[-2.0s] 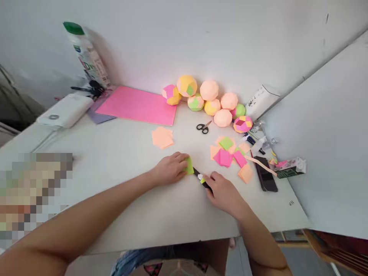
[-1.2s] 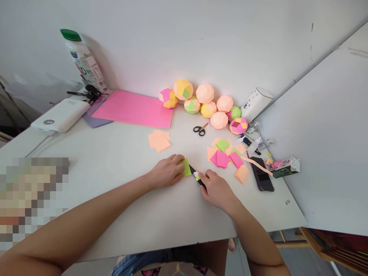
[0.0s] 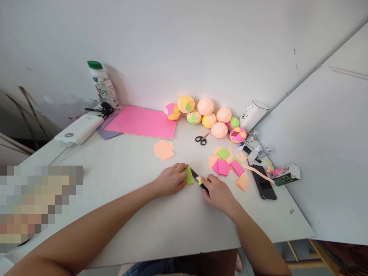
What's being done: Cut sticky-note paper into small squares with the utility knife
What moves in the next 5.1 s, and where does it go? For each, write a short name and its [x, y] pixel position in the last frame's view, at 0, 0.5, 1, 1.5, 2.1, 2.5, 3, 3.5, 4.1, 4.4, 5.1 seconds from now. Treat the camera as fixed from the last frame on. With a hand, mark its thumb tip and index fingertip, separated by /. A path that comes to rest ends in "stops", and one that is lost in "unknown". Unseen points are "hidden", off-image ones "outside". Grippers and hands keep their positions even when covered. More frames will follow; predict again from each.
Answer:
black and yellow utility knife: [201, 184] [203, 184] [213, 185] [216, 188] stops
right hand: [205, 190]/[200, 178] [208, 190]/[202, 178] [221, 189]/[208, 182] [225, 191]/[210, 185] stops

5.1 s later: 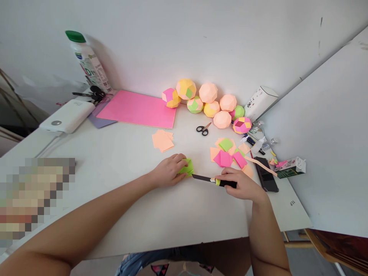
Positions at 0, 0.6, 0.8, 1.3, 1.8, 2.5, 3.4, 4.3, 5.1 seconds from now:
black and yellow utility knife: [219, 182] [215, 178] [214, 175] [221, 179] [220, 182] [219, 183] [219, 183] [218, 184] [214, 185]
left hand: [186, 172]/[186, 168] [183, 171]/[188, 165] [181, 169]/[189, 165] [187, 176]/[186, 167] [179, 168]/[188, 166] [187, 176]/[186, 169] [187, 176]/[186, 168] [187, 175]/[187, 168] [187, 173]/[187, 168]
right hand: [228, 186]/[213, 180] [224, 182]/[210, 176] [222, 180]/[209, 172] [230, 182]/[215, 176] [230, 185]/[213, 180] [229, 186]/[213, 181] [229, 187]/[213, 181] [228, 187]/[212, 181] [223, 191]/[210, 183]

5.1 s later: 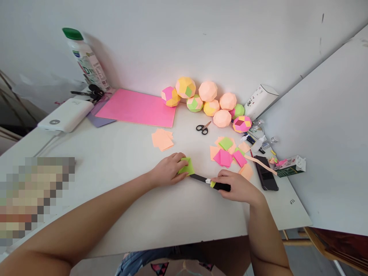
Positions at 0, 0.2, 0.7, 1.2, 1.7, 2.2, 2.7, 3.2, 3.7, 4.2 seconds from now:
black and yellow utility knife: [214, 184] [211, 186] [206, 189] [206, 186] [207, 182] [204, 178] [200, 176] [203, 175] [208, 178] [216, 180]
left hand: [186, 172]/[186, 167] [185, 172]/[186, 167] [184, 173]/[186, 167] [184, 173]/[186, 167] [184, 173]/[186, 167] [184, 173]/[186, 167] [184, 173]/[186, 167] [184, 173]/[186, 168] [188, 176]/[187, 166] [181, 165]/[188, 161]
right hand: [223, 190]/[209, 182] [219, 193]/[207, 185] [210, 195]/[202, 186] [211, 192]/[204, 183] [211, 187]/[203, 178] [209, 183]/[202, 173] [204, 181]/[198, 170] [205, 179]/[199, 168] [215, 182]/[204, 175] [224, 184]/[209, 178]

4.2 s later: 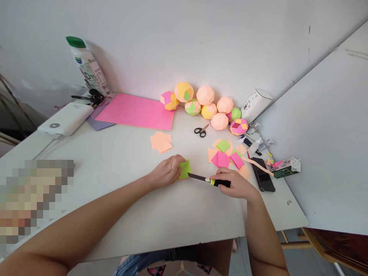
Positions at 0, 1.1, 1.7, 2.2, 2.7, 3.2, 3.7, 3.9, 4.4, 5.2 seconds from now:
black and yellow utility knife: [214, 182] [214, 185] [213, 185] [211, 185] [207, 186] [206, 184] [205, 182] [205, 181] [201, 177] [201, 174]
left hand: [179, 167]/[186, 163] [185, 177]/[184, 169] [184, 175]/[185, 169] stops
right hand: [222, 185]/[207, 180] [223, 187]/[208, 183] [222, 188]/[207, 182] [219, 189]/[206, 183] [215, 192]/[203, 185] [214, 190]/[203, 182] [210, 187]/[201, 179] [209, 186]/[200, 178] [207, 183]/[200, 173] [205, 179]/[199, 169]

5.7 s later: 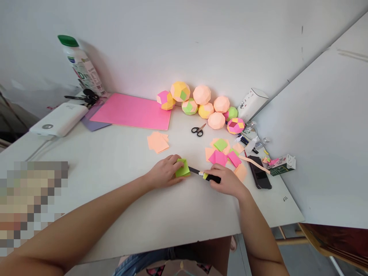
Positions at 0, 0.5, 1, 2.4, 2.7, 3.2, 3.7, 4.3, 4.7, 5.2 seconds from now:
black and yellow utility knife: [206, 176] [211, 181] [212, 182] [212, 181] [212, 181] [223, 172] [227, 165] stops
left hand: [184, 177]/[183, 167] [176, 169]/[182, 169] [183, 177]/[180, 171] [183, 175]/[180, 171] [181, 171]/[180, 172] [180, 169]/[179, 172] [179, 168]/[181, 170] [178, 167]/[183, 167] [178, 167]/[182, 168] [176, 165]/[182, 163]
right hand: [214, 180]/[203, 173] [220, 184]/[205, 179] [220, 184]/[206, 179] [220, 184]/[206, 178] [220, 184]/[207, 179] [226, 171]/[218, 165] [229, 162]/[224, 159] stops

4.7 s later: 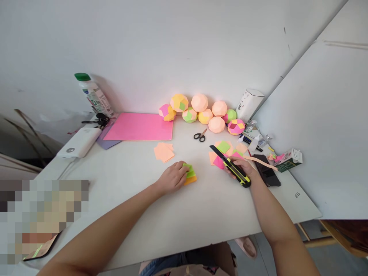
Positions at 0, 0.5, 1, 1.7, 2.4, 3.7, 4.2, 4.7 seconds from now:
black and yellow utility knife: [232, 167] [232, 168] [230, 167] [225, 171] [222, 170] [213, 188] [212, 188] [211, 191]
left hand: [185, 173]/[189, 174] [182, 172]/[188, 169] [181, 176]/[186, 175] [182, 173]/[185, 173] [187, 183]/[187, 175] [187, 176]/[183, 180] [187, 175]/[183, 180] [186, 178]/[191, 172]
right hand: [233, 164]/[228, 162] [234, 164]/[227, 163] [232, 165]/[225, 163] [224, 166]/[216, 163] [222, 168]/[214, 165] [222, 191]/[207, 187] [220, 193]/[208, 186] [217, 196]/[208, 190]

